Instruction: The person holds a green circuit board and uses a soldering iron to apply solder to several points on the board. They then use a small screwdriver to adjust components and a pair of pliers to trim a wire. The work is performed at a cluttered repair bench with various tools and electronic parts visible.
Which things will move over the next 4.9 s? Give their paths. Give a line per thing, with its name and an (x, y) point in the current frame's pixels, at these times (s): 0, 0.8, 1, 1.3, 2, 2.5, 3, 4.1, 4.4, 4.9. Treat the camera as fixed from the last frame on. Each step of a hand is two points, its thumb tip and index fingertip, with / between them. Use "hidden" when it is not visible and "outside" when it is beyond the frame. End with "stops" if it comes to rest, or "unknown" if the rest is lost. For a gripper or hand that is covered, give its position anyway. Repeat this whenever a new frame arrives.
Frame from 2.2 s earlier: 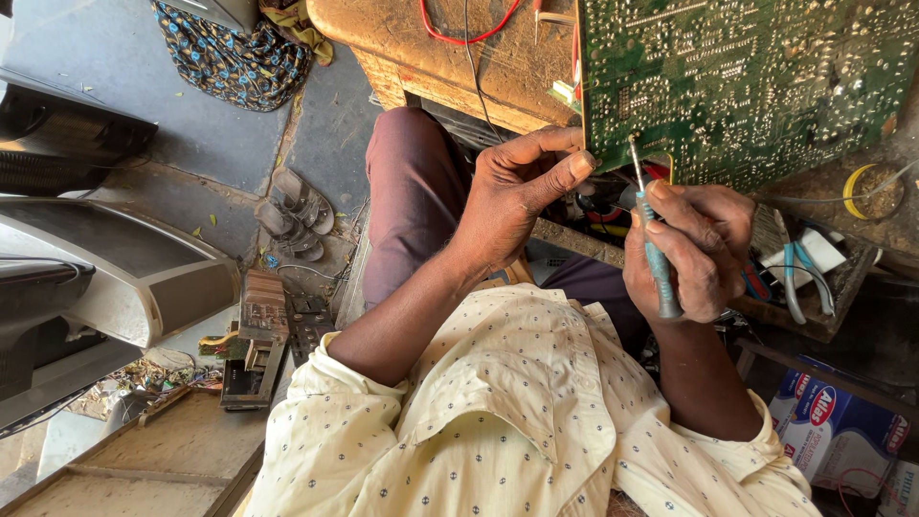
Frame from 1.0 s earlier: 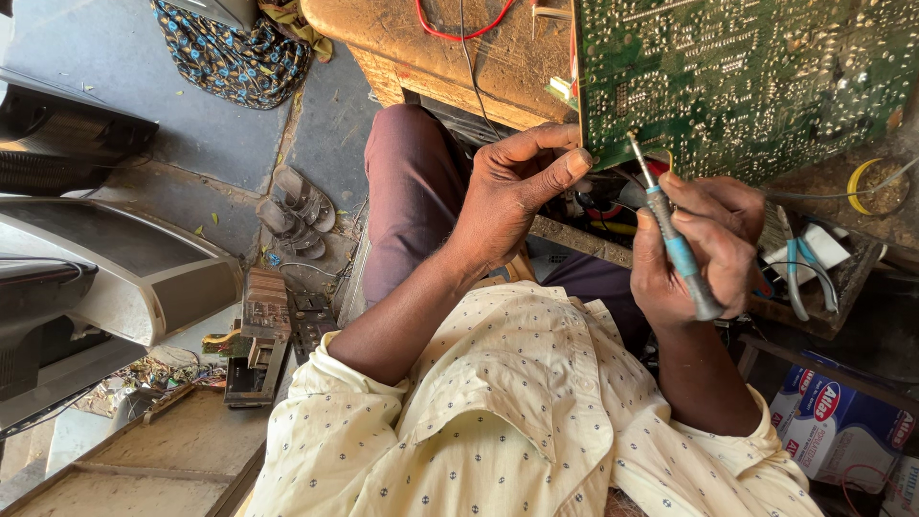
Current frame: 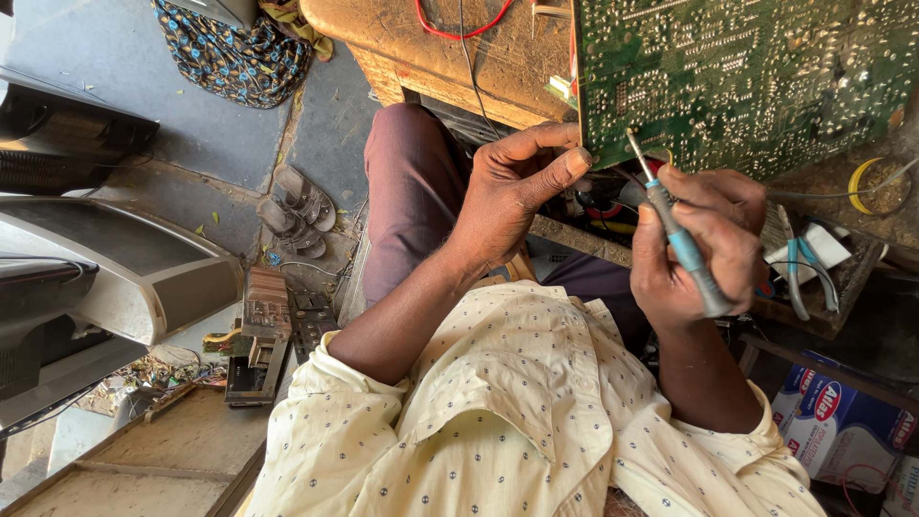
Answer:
green circuit board: (735, 72) (736, 73) (737, 74) (735, 74) (736, 71) (736, 86) (658, 122) (726, 76) stops
small blue and grey screwdriver: (672, 227) (700, 222) (691, 231) (694, 224) (695, 218) (720, 252) (739, 264) (672, 240) stops
left hand: (577, 163)/(586, 135) (577, 162)/(584, 134) (576, 162)/(586, 134) (576, 161)/(585, 133) (575, 163)/(583, 136) (575, 161)/(584, 134) (543, 167)/(554, 148) (579, 160)/(585, 133) (583, 164)/(586, 138) (591, 173)/(597, 148)
right hand: (650, 197)/(687, 210) (675, 190)/(714, 203) (666, 198)/(707, 211) (669, 191)/(709, 202) (671, 187)/(709, 201) (706, 229)/(734, 232) (741, 276)/(746, 265) (918, 245)/outside outside outside

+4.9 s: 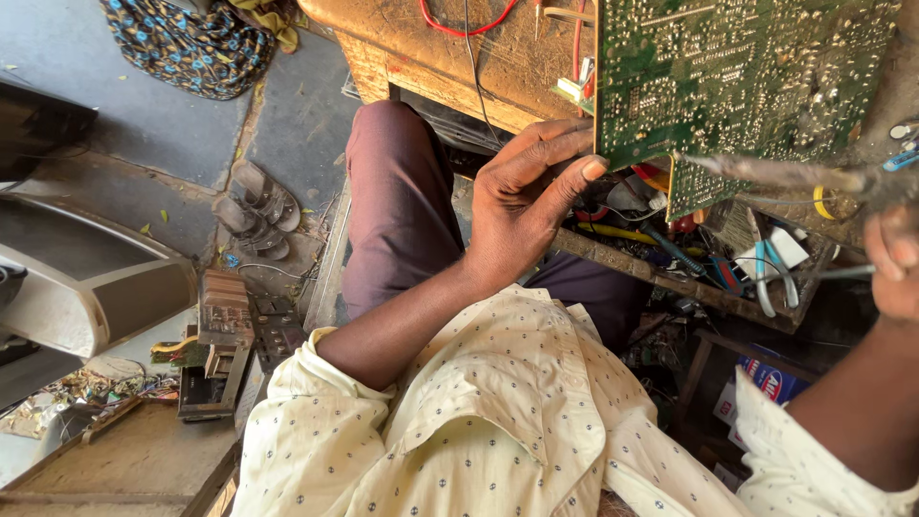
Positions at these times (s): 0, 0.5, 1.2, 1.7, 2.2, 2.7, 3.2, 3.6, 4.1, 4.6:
corded soldering iron: (840, 180) (843, 185) (852, 138) (829, 83) (811, 91) (807, 125) (793, 159) (783, 180) (761, 198) (749, 206)
left hand: (594, 175)/(601, 150) (603, 187)/(604, 157) (606, 193)/(610, 158) (604, 177)/(606, 148) (594, 174)/(599, 139) (593, 173)/(599, 151) (595, 174)/(603, 151) stops
right hand: outside outside outside/(909, 87) (871, 68)/(864, 45) (837, 89)/(824, 62) (860, 121)/(843, 136) (876, 173)/(859, 171) (852, 202)/(845, 177) (811, 219)/(821, 199) (790, 229)/(799, 219)

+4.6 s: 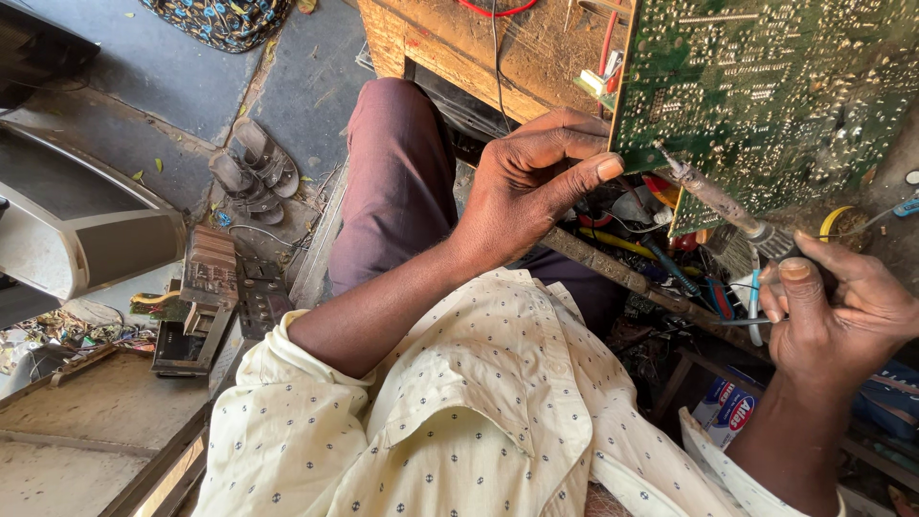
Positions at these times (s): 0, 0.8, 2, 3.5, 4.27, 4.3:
corded soldering iron: (754, 228) (754, 229) (788, 219) (815, 198) (785, 209) (784, 209)
left hand: (610, 174)/(615, 162) (612, 187)/(616, 151) (608, 174)/(614, 156) (609, 174)/(617, 158) (594, 180)/(609, 155) (591, 179)/(608, 154)
right hand: (792, 257)/(803, 248) (792, 255)/(802, 249) (817, 255)/(843, 241) (868, 229)/(888, 217) (817, 241)/(843, 227) (816, 241)/(842, 226)

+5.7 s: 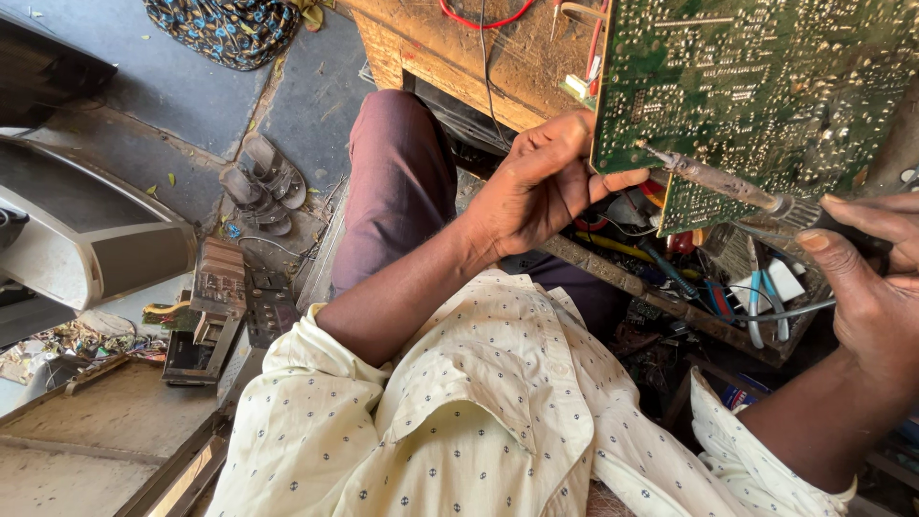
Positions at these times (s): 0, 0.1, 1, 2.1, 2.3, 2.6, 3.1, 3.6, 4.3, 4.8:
corded soldering iron: (775, 204) (776, 205) (787, 206) (783, 206) (778, 208) (782, 208) (793, 211) stops
left hand: (571, 126)/(615, 135) (579, 127)/(623, 131) (610, 143)/(637, 139) (607, 141)/(636, 133) (585, 134)/(629, 125) (592, 144)/(633, 126) (585, 156)/(623, 129) stops
right hand: (809, 236)/(832, 219) (806, 233)/(833, 222) (815, 239)/(843, 226) (813, 236)/(835, 217) (815, 238)/(837, 216) (830, 232)/(842, 221) (846, 237)/(855, 227) (859, 237)/(864, 224) (858, 239)/(862, 223) (852, 239)/(867, 219)

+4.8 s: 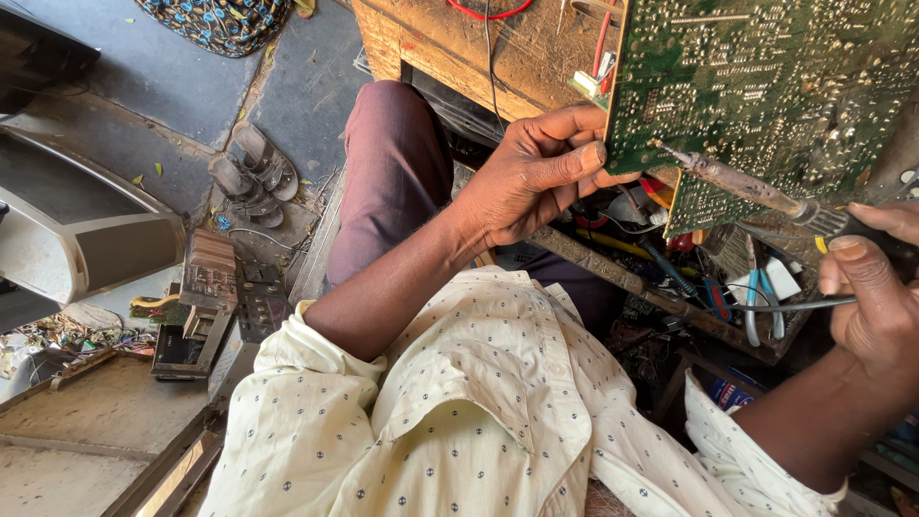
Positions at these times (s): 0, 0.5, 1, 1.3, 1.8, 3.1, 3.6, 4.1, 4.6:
corded soldering iron: (800, 210) (819, 205) (812, 205) (805, 210) (797, 215) (781, 216) stops
left hand: (593, 152)/(626, 130) (602, 157)/(630, 138) (600, 159)/(632, 138) (600, 158)/(633, 136) (597, 158)/(628, 141) (594, 158)/(609, 154) (592, 159)/(622, 144) (590, 160)/(623, 142) (587, 159)/(611, 143)
right hand: (850, 240)/(866, 220) (865, 241)/(882, 223) (860, 240)/(879, 220) (853, 246)/(865, 228) (842, 251)/(860, 238) (815, 247)/(835, 231) (821, 249)/(837, 233) stops

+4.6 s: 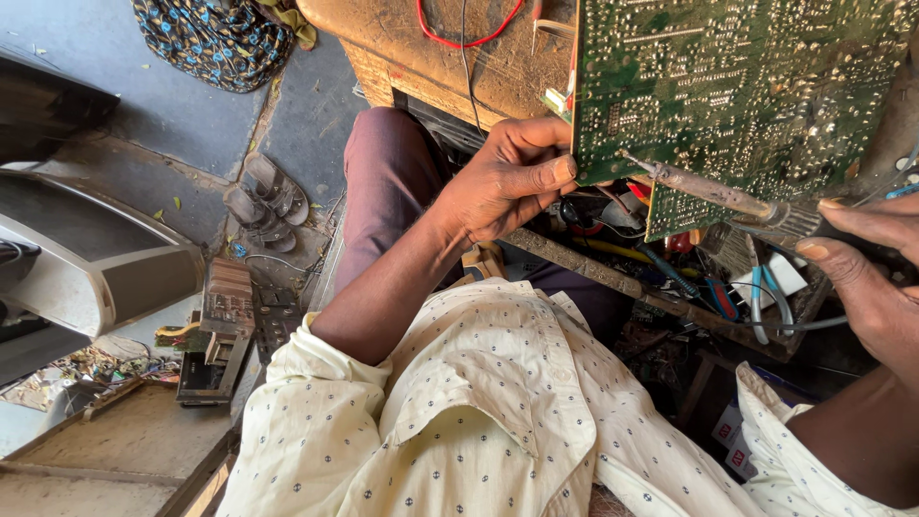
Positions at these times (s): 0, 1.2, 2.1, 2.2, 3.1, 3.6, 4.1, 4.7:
corded soldering iron: (770, 211) (770, 208) (767, 215) (797, 216) (775, 223) (765, 226) (750, 243) (754, 238)
right hand: (811, 242)/(834, 231) (813, 238)/(834, 223) (826, 253)/(837, 235) (851, 254)/(857, 236) unknown

